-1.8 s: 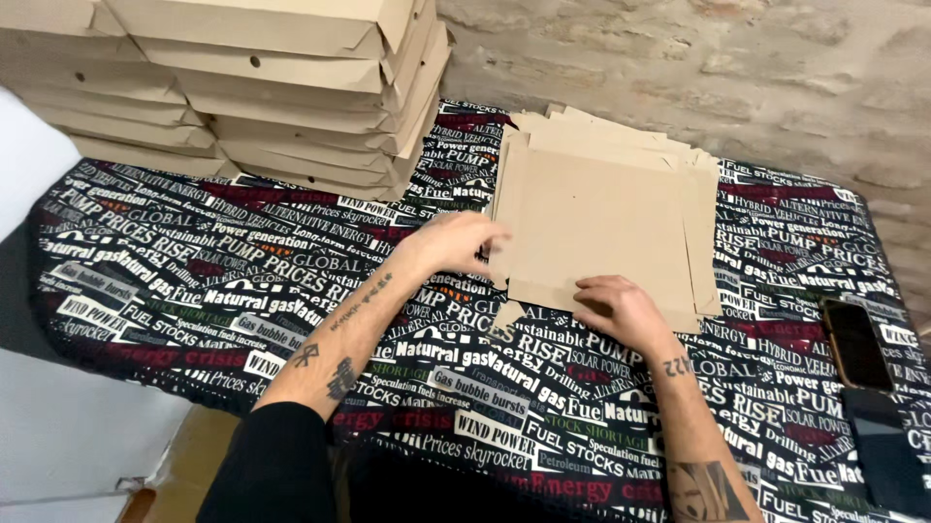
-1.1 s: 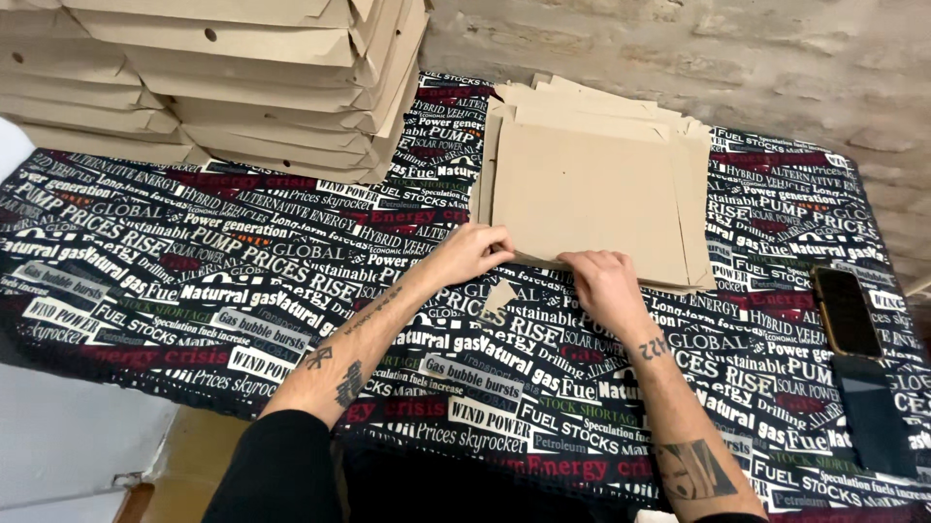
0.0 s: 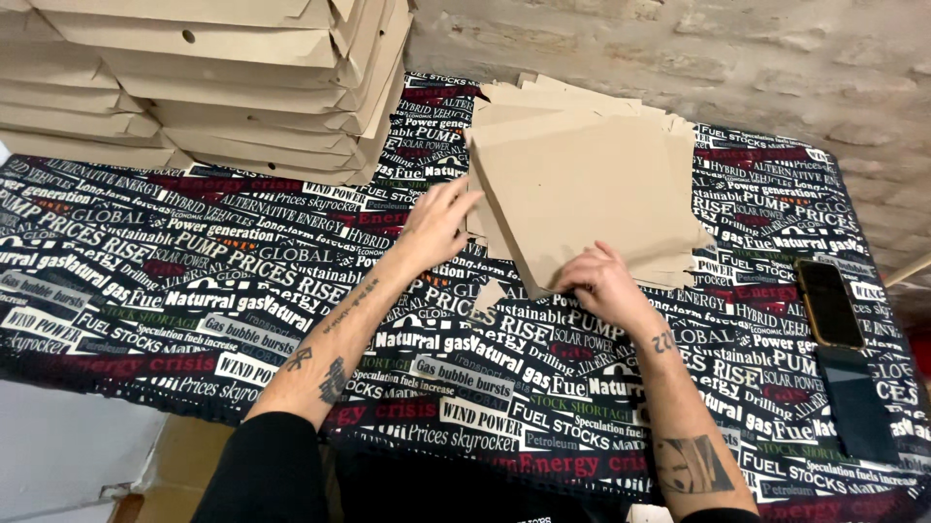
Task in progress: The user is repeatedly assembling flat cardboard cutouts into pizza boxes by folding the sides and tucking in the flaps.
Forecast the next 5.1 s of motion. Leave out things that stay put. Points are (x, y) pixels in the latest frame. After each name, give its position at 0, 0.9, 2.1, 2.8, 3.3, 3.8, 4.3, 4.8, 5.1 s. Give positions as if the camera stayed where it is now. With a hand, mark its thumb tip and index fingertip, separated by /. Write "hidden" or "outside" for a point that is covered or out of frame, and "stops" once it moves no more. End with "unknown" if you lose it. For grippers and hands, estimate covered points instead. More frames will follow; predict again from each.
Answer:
cardboard pizza box base: (582, 199) (574, 197) (542, 199) (538, 209) (539, 209) (532, 211) (517, 232) (504, 256) (496, 262)
left hand: (460, 238)/(482, 206) (460, 266)/(490, 233) (441, 215)/(430, 200) (448, 225)/(442, 192) (445, 284)/(454, 239) (435, 270)/(432, 231) (415, 313)/(421, 279) (388, 342)/(398, 302) (384, 343)/(389, 306)
right hand: (581, 288)/(562, 285) (585, 277)/(565, 273) (633, 255)/(639, 240) (633, 254)/(637, 239) (631, 253)/(637, 241) (629, 260)/(629, 241) (626, 277)/(620, 256) (601, 292)/(614, 261) (584, 300)/(596, 276)

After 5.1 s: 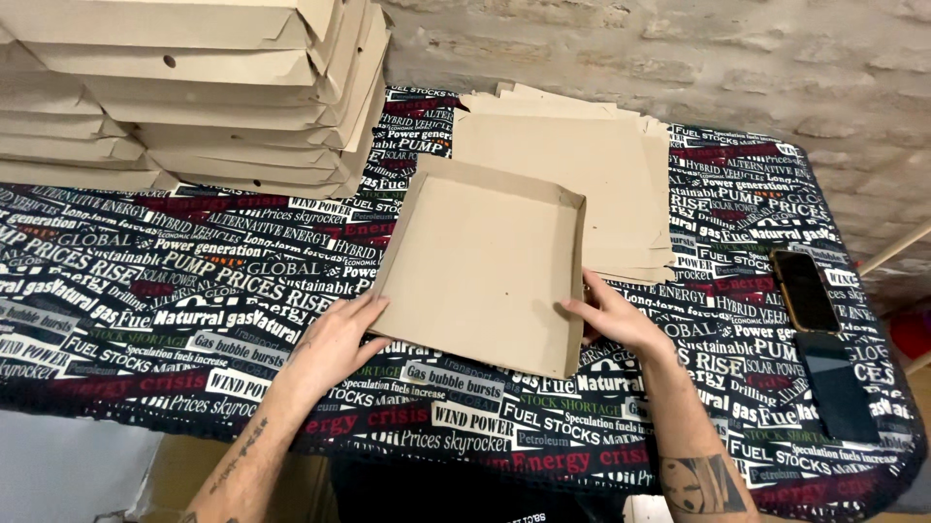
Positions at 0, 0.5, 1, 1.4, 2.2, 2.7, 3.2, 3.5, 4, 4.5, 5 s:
cardboard pizza box base: (483, 266) (457, 297) (439, 302) (419, 311) (412, 366) (500, 365) stops
cardboard pizza box lid: (589, 174) (589, 174) (589, 174) (559, 179) (553, 179) (553, 157) (557, 162) (552, 164) (545, 171) (576, 163) (588, 170)
left hand: (375, 351)/(379, 313) (352, 393)/(341, 342) (327, 399)/(321, 351) (306, 415)/(318, 367) (280, 465)/(296, 457) (387, 479)/(392, 451) (458, 255)/(466, 211) (487, 213)/(491, 207) (455, 194)/(464, 178) (523, 222)/(508, 218) (502, 208)/(505, 210)
right hand: (569, 299)/(581, 274) (598, 269)/(598, 245) (590, 272)/(590, 251) (589, 272)/(586, 252) (570, 266)/(583, 245) (592, 216)/(596, 214) (570, 236)/(563, 219) (575, 239)/(572, 222) (599, 245)/(591, 241) (576, 222)/(574, 221) (564, 231)/(560, 227)

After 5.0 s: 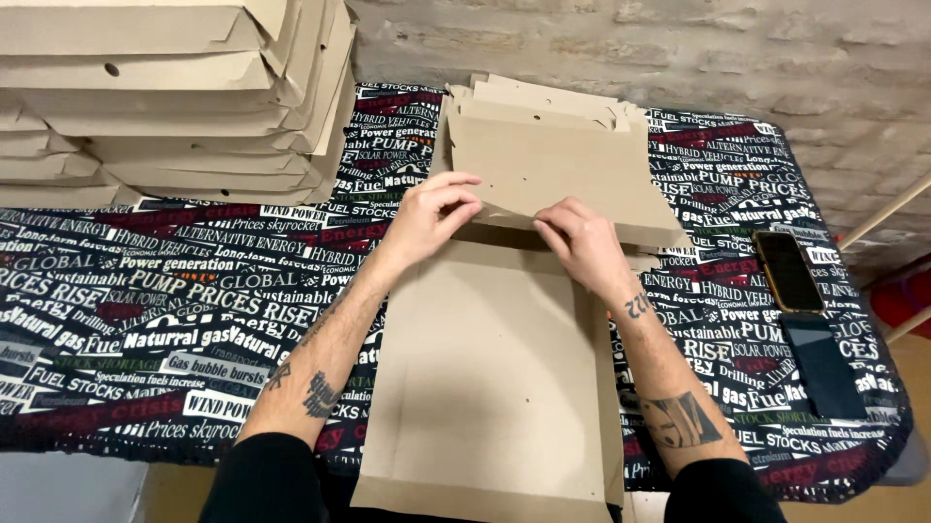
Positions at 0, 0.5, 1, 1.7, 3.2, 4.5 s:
cardboard pizza box lid: (553, 171) (556, 175) (516, 162) (500, 168) (501, 162) (491, 166)
left hand: (478, 207)/(480, 209) (482, 230)/(486, 228) (416, 202)/(417, 192) (400, 179)/(381, 123) (426, 197)/(426, 174) (569, 249)/(563, 252)
right hand: (543, 227)/(539, 223) (529, 231)/(526, 229) (602, 203)/(601, 192) (562, 239)/(557, 232) (591, 224)/(591, 219) (586, 225)/(577, 221)

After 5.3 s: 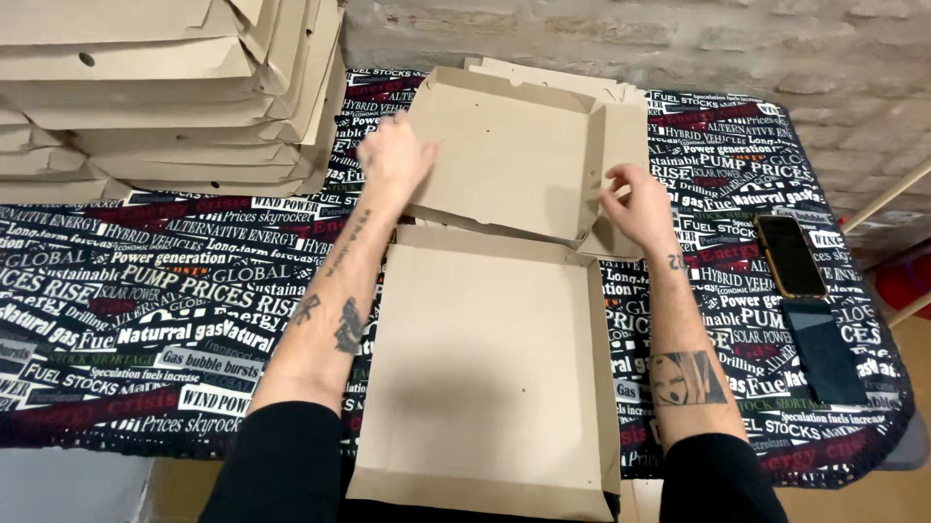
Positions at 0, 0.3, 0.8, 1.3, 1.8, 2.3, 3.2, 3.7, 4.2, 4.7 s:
cardboard pizza box base: (487, 365) (487, 365) (487, 365) (487, 365) (487, 365) (479, 409) (462, 497) hidden hidden hidden
cardboard pizza box lid: (502, 154) (496, 156) (532, 136) (495, 319) (484, 351) (488, 375) (481, 365) (484, 381) (479, 364) (463, 333)
left hand: (431, 146)/(403, 125) (399, 173)/(382, 171) (394, 186)/(381, 187) (381, 245)/(391, 218) (377, 269)/(381, 237) (372, 297)/(375, 255) (350, 446)/(343, 418) (346, 475)/(353, 458) (343, 460)/(345, 445) (335, 407)/(326, 390)
right hand: (602, 196)/(609, 177) (589, 179)/(595, 184) (640, 202)/(644, 215) (611, 307)/(620, 288) (601, 353)/(599, 316) (617, 374)/(605, 329) (594, 478)/(593, 478) (617, 491)/(596, 462) (615, 477)/(598, 450) (590, 438)/(586, 426)

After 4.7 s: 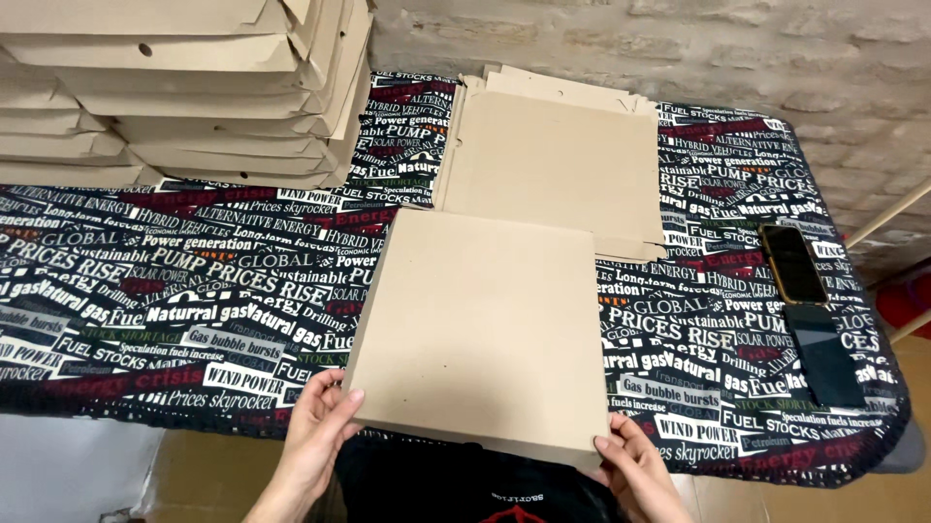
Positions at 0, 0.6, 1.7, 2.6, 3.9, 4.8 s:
cardboard pizza box lid: (483, 328) (465, 326) (441, 315) (450, 313) (487, 298) (489, 302)
left hand: (359, 393)/(350, 377) (343, 400)/(318, 367) (313, 371)/(304, 345) (305, 358)/(305, 354) (375, 400)/(366, 381) (385, 399)/(373, 373)
right hand: (602, 435)/(598, 424) (577, 463)/(592, 409) (523, 466)/(533, 397) (536, 455)/(538, 407) (602, 426)/(597, 393) (524, 405)/(519, 379)

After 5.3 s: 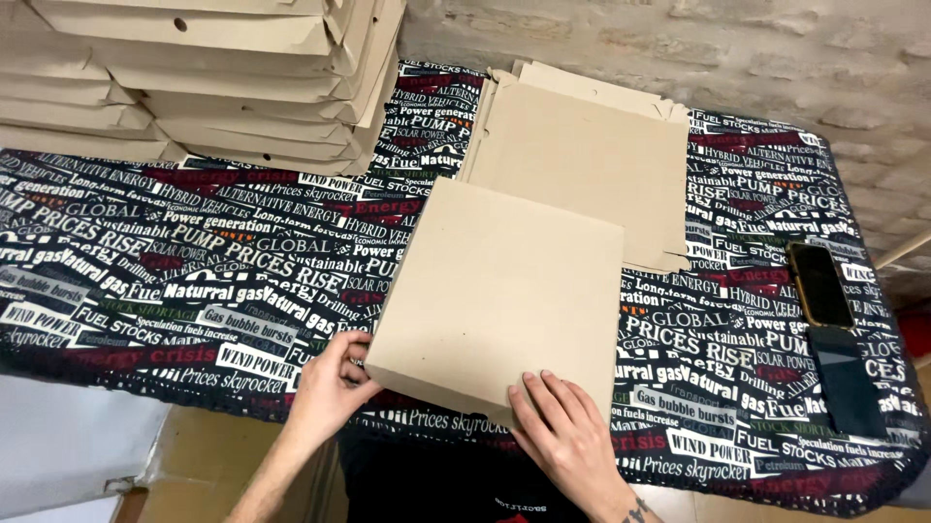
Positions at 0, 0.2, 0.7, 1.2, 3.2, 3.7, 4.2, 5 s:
left hand: (383, 379)/(366, 337) (379, 396)/(367, 322) (418, 400)/(409, 329) (386, 347)/(388, 315) unknown
right hand: (513, 415)/(512, 390) (516, 411)/(514, 389) (596, 396)/(619, 358) (607, 407)/(622, 369) (582, 387)/(583, 348) (582, 387)/(578, 355) (585, 347)/(578, 320) (588, 234)/(580, 223)

